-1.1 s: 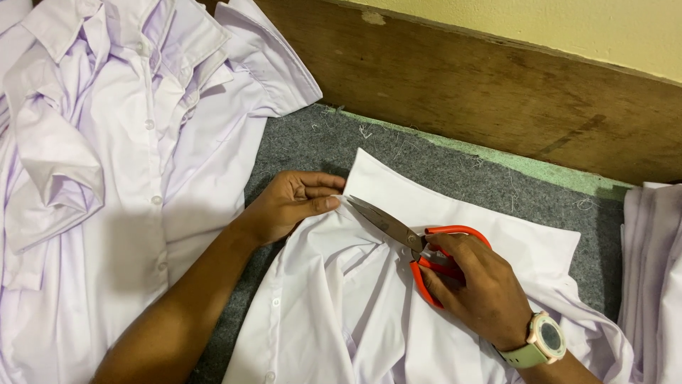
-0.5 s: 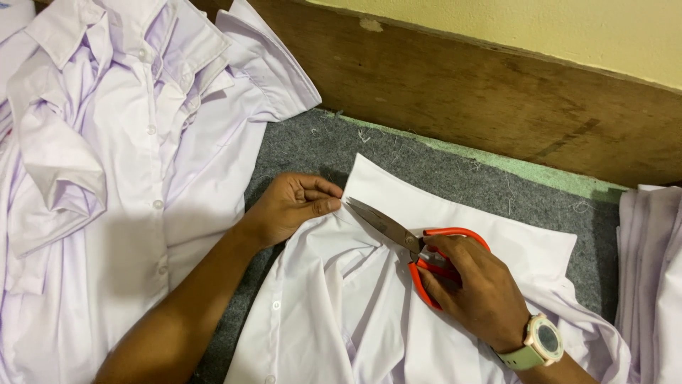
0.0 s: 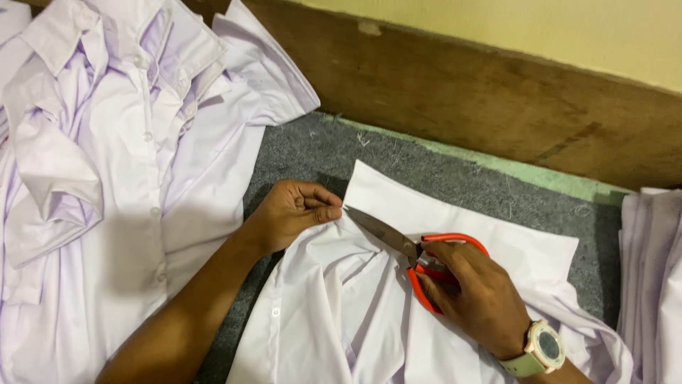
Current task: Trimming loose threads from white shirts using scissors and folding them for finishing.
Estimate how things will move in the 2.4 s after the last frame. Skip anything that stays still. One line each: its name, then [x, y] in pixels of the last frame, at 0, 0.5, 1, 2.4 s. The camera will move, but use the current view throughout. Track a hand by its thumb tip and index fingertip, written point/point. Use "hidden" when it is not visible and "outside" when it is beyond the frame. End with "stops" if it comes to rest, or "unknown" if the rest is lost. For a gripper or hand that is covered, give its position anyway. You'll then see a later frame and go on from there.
red-handled scissors: [416, 253] [416, 256] [369, 357] [405, 347]
white collared shirt: [397, 305] [398, 306] [427, 299] [436, 340]
left hand: [339, 215]/[343, 209] [343, 220]/[351, 192] [336, 224]/[340, 227] [416, 258]/[414, 260]
right hand: [420, 278]/[427, 246] [422, 282]/[426, 253] [385, 362]/[370, 353] [409, 366]/[407, 329]

